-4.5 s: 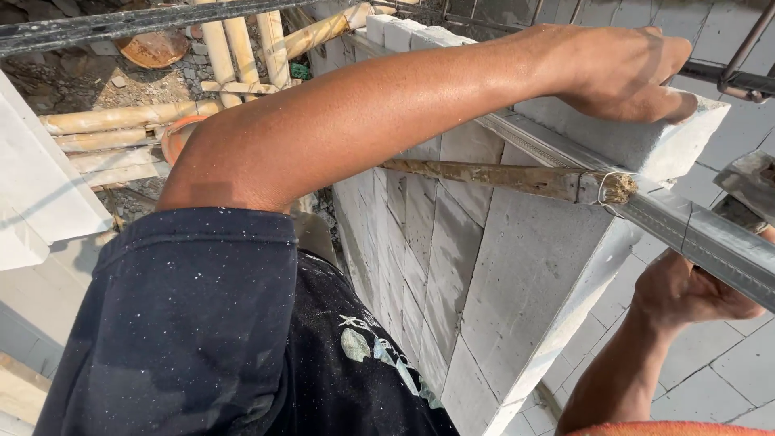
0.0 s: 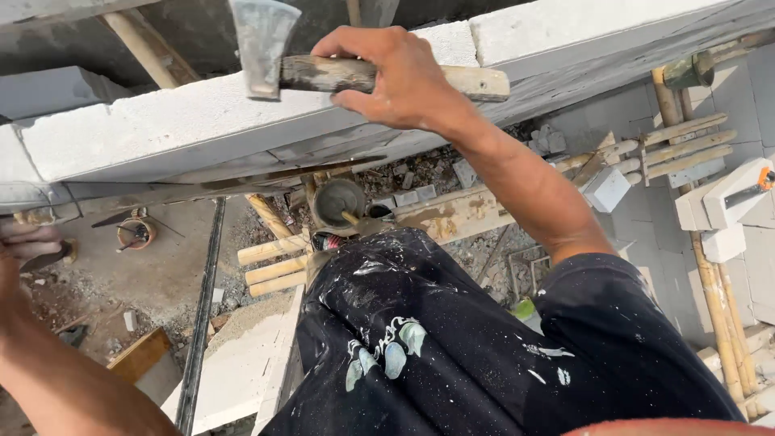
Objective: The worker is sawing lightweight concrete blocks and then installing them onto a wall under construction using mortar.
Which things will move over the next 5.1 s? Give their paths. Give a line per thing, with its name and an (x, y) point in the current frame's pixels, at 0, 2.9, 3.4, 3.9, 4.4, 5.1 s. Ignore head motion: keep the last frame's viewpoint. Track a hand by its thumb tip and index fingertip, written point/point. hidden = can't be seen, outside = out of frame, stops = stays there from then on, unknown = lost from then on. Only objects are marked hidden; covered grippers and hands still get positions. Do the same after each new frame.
hatchet with wooden handle: (345, 73) (467, 71) stops
white guide string: hidden hidden outside hidden hidden (208, 42)
right hand: (336, 103)/(318, 62) outside/(7, 129) (145, 227)/(110, 233) unknown

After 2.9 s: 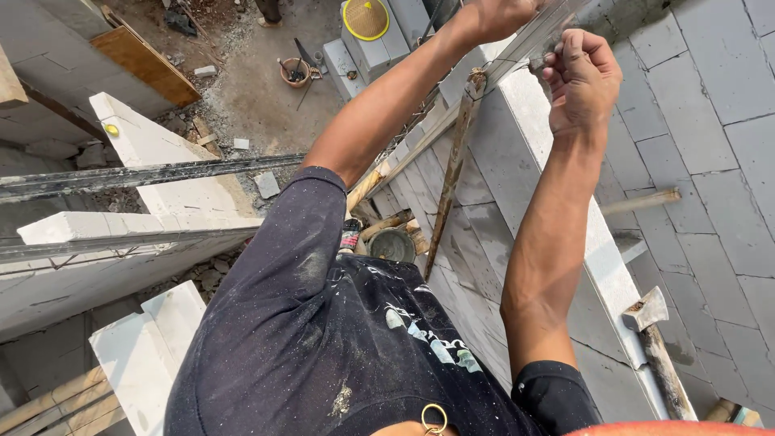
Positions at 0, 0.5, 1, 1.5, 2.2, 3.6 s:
white guide string: hidden outside hidden hidden (662, 159) (658, 36)
right hand: (568, 36)/(559, 43) (526, 126)/(535, 109) unknown

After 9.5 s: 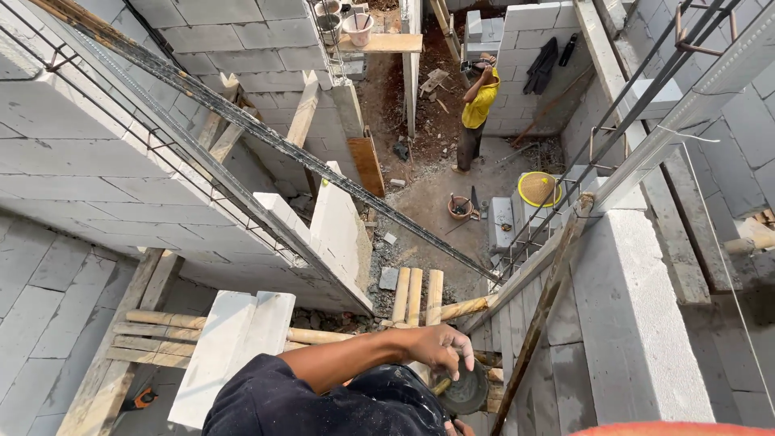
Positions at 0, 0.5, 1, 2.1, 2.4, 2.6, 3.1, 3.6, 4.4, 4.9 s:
left hand: (457, 378)/(465, 369) (465, 382)/(464, 378) (489, 376)/(479, 374) outside unknown

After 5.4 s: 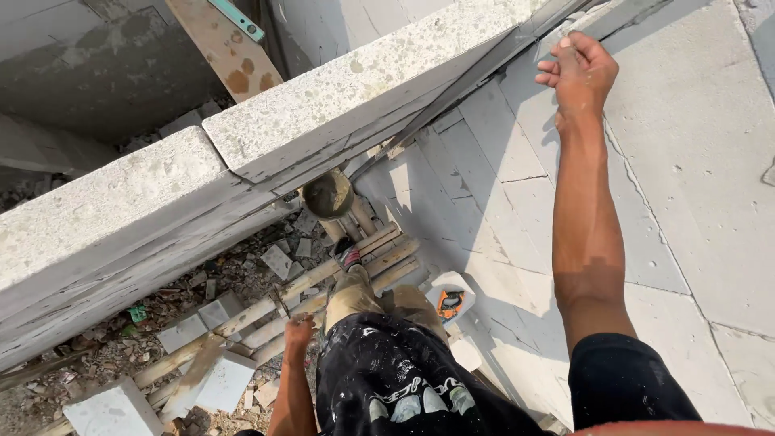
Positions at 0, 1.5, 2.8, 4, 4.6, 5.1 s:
left hand: (313, 304)/(313, 304) (542, 32)/(542, 34) (349, 302)/(341, 305) (357, 292)/(348, 291) (344, 312)/(337, 312) (354, 295)/(342, 294)
right hand: (565, 40)/(565, 33) (561, 23)/(555, 32) outside outside outside outside

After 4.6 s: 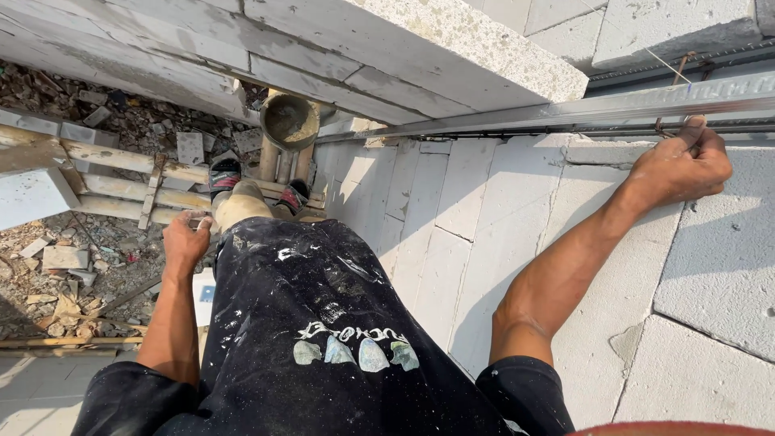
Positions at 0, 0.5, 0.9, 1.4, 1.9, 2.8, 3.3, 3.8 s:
white guide string: (666, 65) (666, 65) (666, 65) (666, 65) (666, 65) outside outside outside
left hand: (208, 219)/(201, 214) (232, 212)/(222, 204) (277, 167)/(272, 153) (272, 168)/(267, 150) (552, 194)/(556, 162) (709, 74)/(702, 68) unknown
right hand: (698, 120)/(683, 133) (697, 123)/(688, 132) (682, 126)/(673, 137) (683, 139)/(672, 147) (665, 129)/(652, 121) (755, 132)/(726, 114) (704, 93)/(708, 75) (697, 119)/(698, 113)

